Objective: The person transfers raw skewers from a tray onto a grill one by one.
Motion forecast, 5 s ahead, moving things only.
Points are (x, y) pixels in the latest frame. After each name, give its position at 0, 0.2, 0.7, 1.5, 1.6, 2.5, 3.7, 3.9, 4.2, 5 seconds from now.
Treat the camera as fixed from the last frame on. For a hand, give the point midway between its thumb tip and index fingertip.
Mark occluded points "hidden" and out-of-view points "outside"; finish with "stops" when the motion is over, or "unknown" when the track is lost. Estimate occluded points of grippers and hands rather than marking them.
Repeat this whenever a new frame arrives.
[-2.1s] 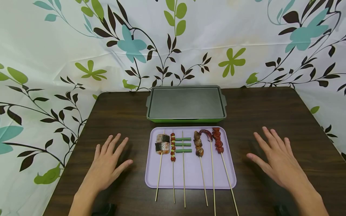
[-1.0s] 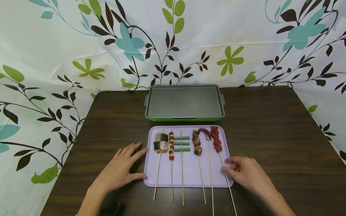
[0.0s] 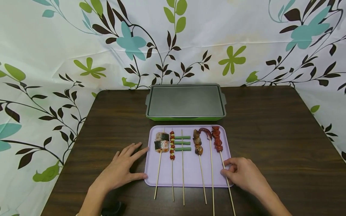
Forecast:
red meat skewer: (218, 143) (218, 143) (219, 143) (222, 122) (221, 117) (217, 98) stops
right hand: (222, 172) (222, 172) (224, 173) (227, 150) (227, 145) (222, 118) (221, 119) (224, 120) (233, 132) (212, 172)

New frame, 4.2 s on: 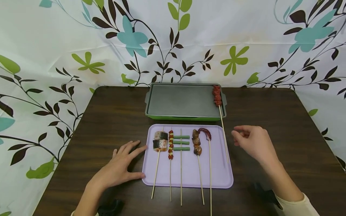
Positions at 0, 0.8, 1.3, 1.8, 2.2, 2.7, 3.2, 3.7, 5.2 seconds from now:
octopus tentacle skewer: (209, 138) (209, 138) (209, 137) (213, 140) (214, 144) (203, 138) (213, 106) (210, 97) (209, 93)
right hand: (234, 133) (211, 173) (209, 177) (217, 179) (219, 187) (213, 186) (216, 145) (213, 126) (213, 121)

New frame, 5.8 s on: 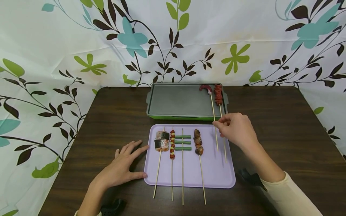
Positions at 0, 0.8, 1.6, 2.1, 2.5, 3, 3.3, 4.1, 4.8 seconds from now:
brown meat skewer: (198, 145) (198, 145) (198, 145) (196, 145) (196, 146) (196, 137) (199, 120) (200, 102) (199, 98)
right hand: (216, 126) (201, 176) (201, 175) (202, 174) (203, 176) (203, 168) (203, 151) (202, 123) (201, 118)

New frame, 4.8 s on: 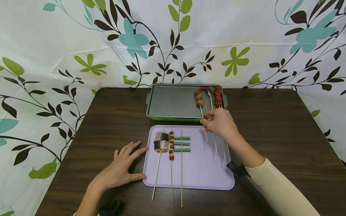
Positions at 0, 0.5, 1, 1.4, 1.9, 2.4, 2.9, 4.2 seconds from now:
green bean skewer: (182, 145) (182, 145) (182, 145) (182, 145) (182, 144) (182, 143) (185, 143) (185, 106)
right hand: (201, 119) (202, 120) (201, 131) (187, 162) (180, 177) (183, 177) (189, 176) (188, 134)

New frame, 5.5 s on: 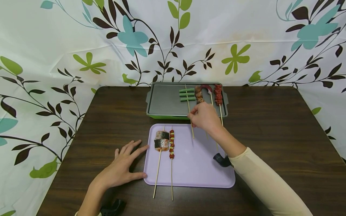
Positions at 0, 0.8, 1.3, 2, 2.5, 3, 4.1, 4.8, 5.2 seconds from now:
thin red and yellow skewer: (172, 146) (172, 146) (172, 146) (172, 146) (174, 146) (177, 146) (177, 111) (178, 100) (176, 99)
right hand: (187, 117) (188, 127) (174, 169) (170, 178) (177, 176) (182, 176) (178, 137) (177, 122) (176, 121)

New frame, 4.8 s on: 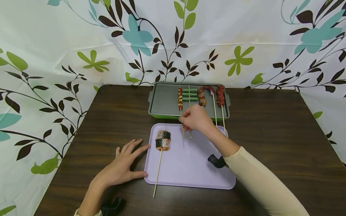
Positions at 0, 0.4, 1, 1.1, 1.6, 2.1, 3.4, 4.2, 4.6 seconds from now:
right hand: (179, 121) (179, 121) (179, 122) (178, 124) (168, 158) (161, 172) (175, 174) (172, 178) (169, 175)

